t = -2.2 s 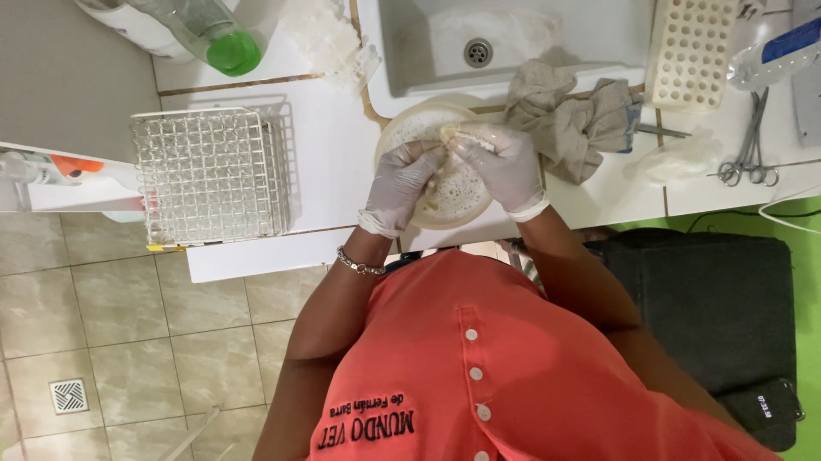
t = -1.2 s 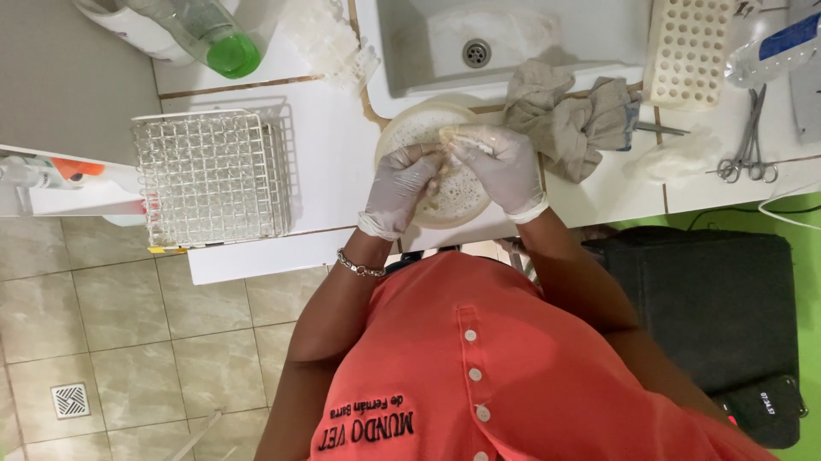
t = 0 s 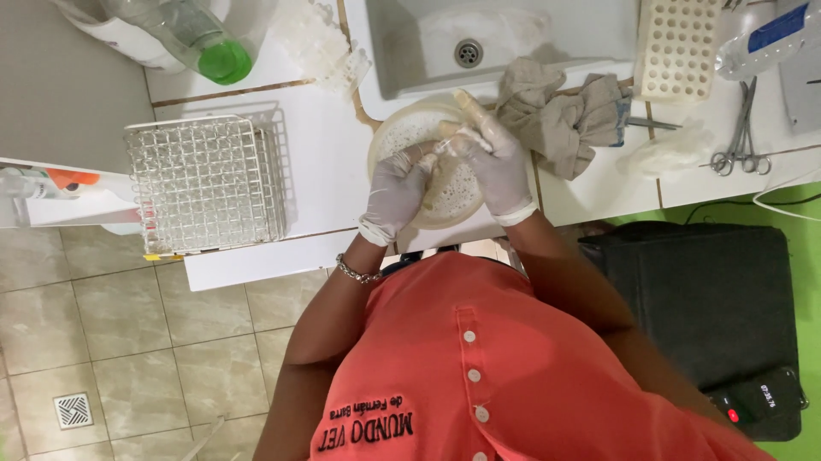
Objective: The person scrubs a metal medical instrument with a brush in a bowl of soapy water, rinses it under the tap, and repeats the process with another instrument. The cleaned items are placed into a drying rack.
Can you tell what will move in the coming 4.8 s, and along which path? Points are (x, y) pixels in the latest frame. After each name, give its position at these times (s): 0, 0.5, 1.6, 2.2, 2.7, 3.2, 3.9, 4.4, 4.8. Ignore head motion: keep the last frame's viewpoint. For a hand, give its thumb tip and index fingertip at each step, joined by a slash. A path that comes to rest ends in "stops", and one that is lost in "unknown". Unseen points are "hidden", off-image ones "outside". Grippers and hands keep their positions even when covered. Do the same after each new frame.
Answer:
small clear plastic tube: (439, 149) (438, 147) (439, 149) (435, 153) (434, 150) (434, 152) (437, 161) (339, 85) (331, 72)
left hand: (434, 157)/(445, 148) (429, 160)/(438, 152) (429, 163)/(438, 153) (426, 163)/(431, 154) (429, 163)/(435, 146) (426, 164)/(429, 144) (438, 163)/(439, 153) (345, 101)/(339, 85) (339, 80)/(333, 70)
right hand: (447, 134)/(459, 94) (451, 119)/(443, 128) (455, 122)/(440, 112) (458, 147)/(450, 127) (449, 155)/(445, 131) (458, 151)/(441, 134) (447, 172)/(451, 157) (438, 156)/(436, 147) (437, 158)/(433, 151)

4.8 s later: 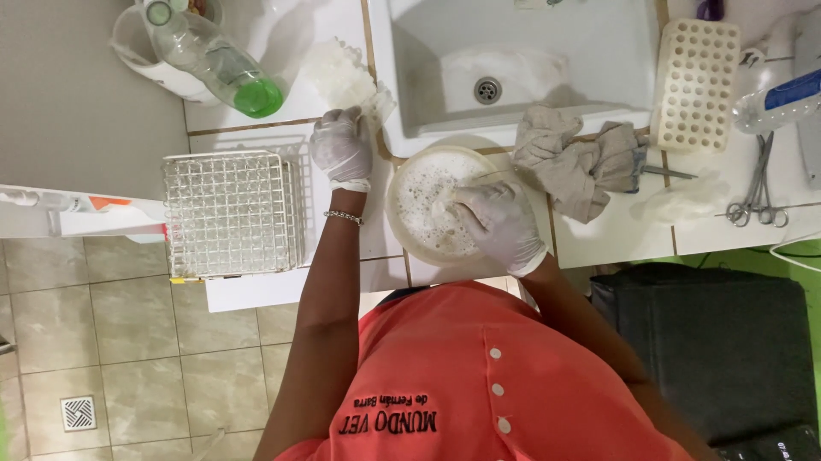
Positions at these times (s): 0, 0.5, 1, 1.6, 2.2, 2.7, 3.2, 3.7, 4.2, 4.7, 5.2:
thin wire brush with white bristles: (480, 178) (479, 177) (489, 180) (484, 188) (517, 190) (501, 198) (513, 184) (504, 174) (471, 186) (465, 194) (473, 187)
left hand: (364, 120)/(359, 112) (424, 195)/(425, 185) (439, 197)/(434, 199) (433, 183)/(428, 198) (452, 210)/(457, 193) (446, 212)/(451, 193) (433, 190)/(422, 181) (433, 192)/(424, 185) (449, 204)/(442, 198) (453, 213)/(449, 198) (444, 210)/(444, 194)
right hand: (456, 205)/(451, 198) (489, 178)/(495, 150) (508, 185)/(506, 178) (492, 191)/(489, 184) (565, 181)/(559, 176) (544, 193)/(540, 183) (563, 171)/(557, 166) (560, 163)/(555, 154) (499, 168)/(496, 165) (488, 179)/(488, 172) (501, 169)/(499, 162)

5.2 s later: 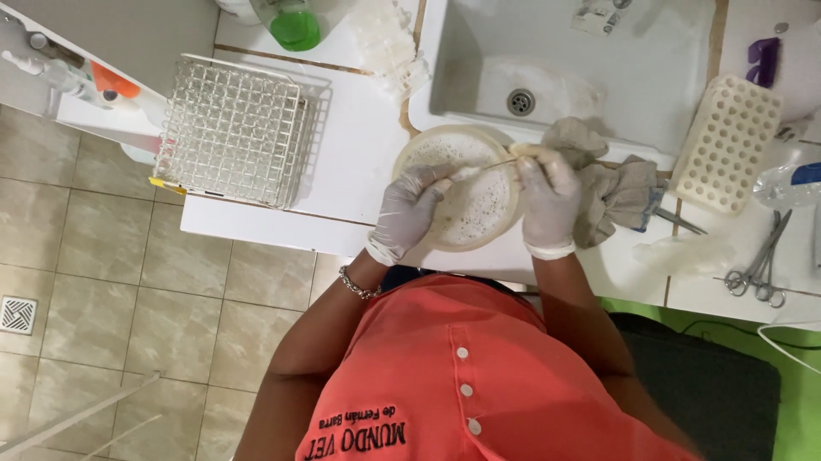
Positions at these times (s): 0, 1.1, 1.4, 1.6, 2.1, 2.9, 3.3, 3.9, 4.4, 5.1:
thin wire brush with white bristles: (488, 166) (487, 174) (496, 175) (506, 173) (514, 173) (511, 186) (523, 181) (521, 172) (490, 168) (502, 161)
small clear plastic tube: (450, 178) (376, 12) hidden hidden hidden hidden hidden hidden hidden hidden
left hand: (452, 182)/(456, 166) (382, 18)/(384, 14) (381, 18)/(376, 2) (415, 60)/(413, 38) (442, 177)/(445, 170) (433, 189)/(433, 194) (453, 181)/(452, 155) (455, 180)/(466, 158) (457, 185)/(469, 170) (456, 179)/(464, 166)
right hand: (521, 155)/(521, 147) (509, 180)/(505, 174) (517, 180)/(517, 174) (532, 176)/(534, 175) (543, 177)/(545, 173) (537, 189)/(535, 184) (562, 189)/(562, 188) (573, 186)/(575, 182) (521, 163)/(522, 158) (535, 147)/(536, 140)

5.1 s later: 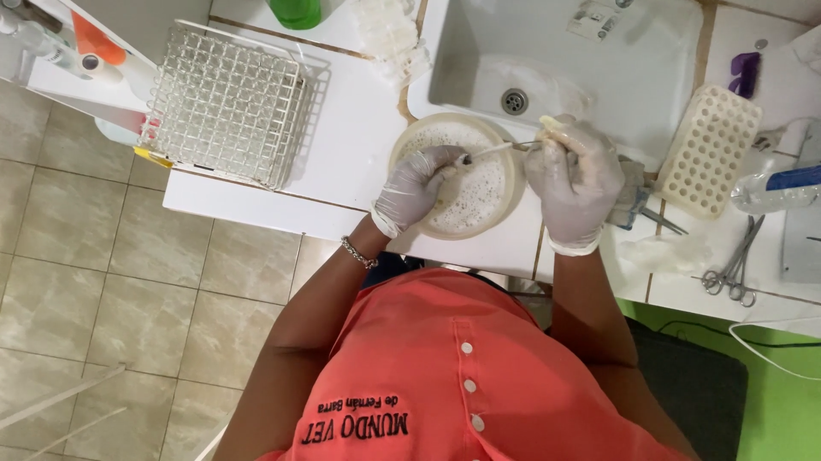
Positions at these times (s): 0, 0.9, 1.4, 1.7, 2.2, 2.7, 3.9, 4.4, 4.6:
thin wire brush with white bristles: (509, 146) (481, 153) (512, 146) (482, 156) (512, 147) (500, 149) (476, 163) stops
small clear plastic tube: (450, 164) (448, 165) (451, 166) (452, 165) (450, 166) (445, 165) (444, 148) (378, 7) hidden
left hand: (456, 168)/(465, 155) (454, 168)/(461, 153) (456, 170)/(463, 154) (455, 168)/(462, 151) (455, 170)/(462, 157) (457, 168)/(463, 157) (443, 147)/(441, 139) (389, 10)/(385, 0) (395, 19)/(386, 4)
right hand: (543, 133)/(545, 126) (508, 143)/(511, 136) (547, 130)/(550, 118) (500, 148)/(503, 142) (542, 129)/(546, 120) (529, 139)/(532, 134) (491, 161)/(489, 156) (494, 157)/(494, 150) (494, 157)/(495, 149)

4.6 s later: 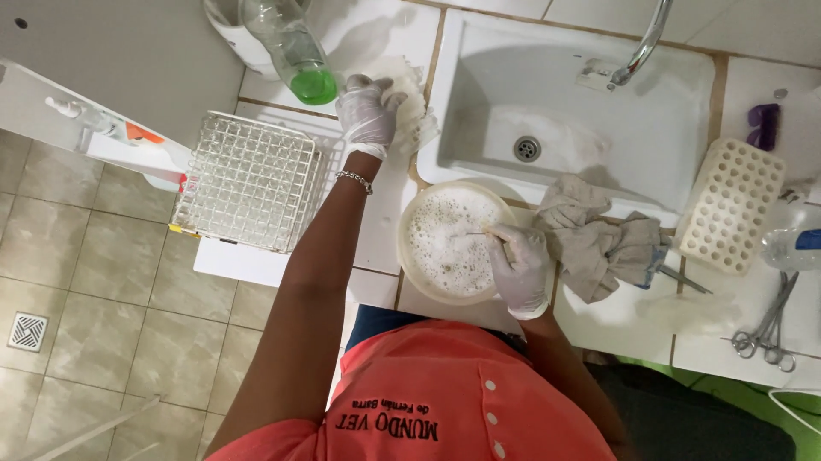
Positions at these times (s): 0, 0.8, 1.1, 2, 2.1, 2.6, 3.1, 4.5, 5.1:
thin wire brush with white bristles: (473, 233) (510, 237) (515, 244) (509, 240) (510, 233) (504, 233) (500, 236) (500, 240) (508, 240)
small clear plastic tube: hidden hidden hidden (439, 220) (440, 222) (442, 227) (450, 231) (458, 246) (454, 246)
left hand: (399, 94)/(390, 82) (455, 205)/(442, 207) (449, 211)/(447, 209) (443, 218)/(439, 208) (438, 219)/(432, 210) (434, 227)/(428, 218) (453, 228)/(448, 217) (451, 252)/(463, 240) (456, 250)/(462, 239)
right hand: (491, 233)/(491, 227) (538, 233)/(538, 228) (539, 243)/(540, 238) (565, 246)/(568, 234) (569, 241)/(572, 230) (562, 240)/(568, 225) (552, 237)/(558, 224) (544, 234)/(550, 217) (553, 230)/(562, 210)

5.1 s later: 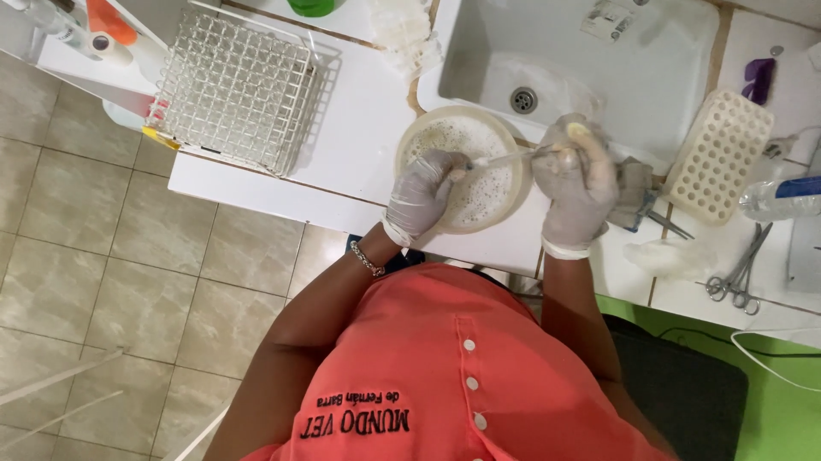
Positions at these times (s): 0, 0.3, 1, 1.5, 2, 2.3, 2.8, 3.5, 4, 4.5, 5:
thin wire brush with white bristles: (520, 155) (501, 159) (478, 157) (489, 157) (481, 138) (495, 134) (483, 152) (470, 157) (473, 133) (471, 159) (480, 159)
small clear plastic tube: (459, 169) (455, 171) (423, 135) (423, 140) (454, 152) (457, 145) (462, 174) (449, 165) (453, 165) (459, 142) (398, 29)
left hand: (461, 173)/(467, 161) (452, 177)/(464, 159) (426, 149)/(422, 136) (431, 159)/(424, 129) (461, 169)/(467, 160) (454, 159)/(459, 152) (469, 184)/(472, 174) (446, 175)/(445, 145) (455, 176)/(457, 161) (468, 154)/(470, 144) (406, 37)/(395, 42)
right hand: (567, 143)/(577, 123) (533, 150)/(541, 133) (458, 180)/(458, 160) (465, 192)/(468, 182) (464, 143)/(466, 152) (483, 138)/(479, 134) (484, 125)/(469, 148) (455, 174)/(456, 161) (458, 138)/(457, 119) (453, 172)/(462, 135) (460, 192)/(472, 156)

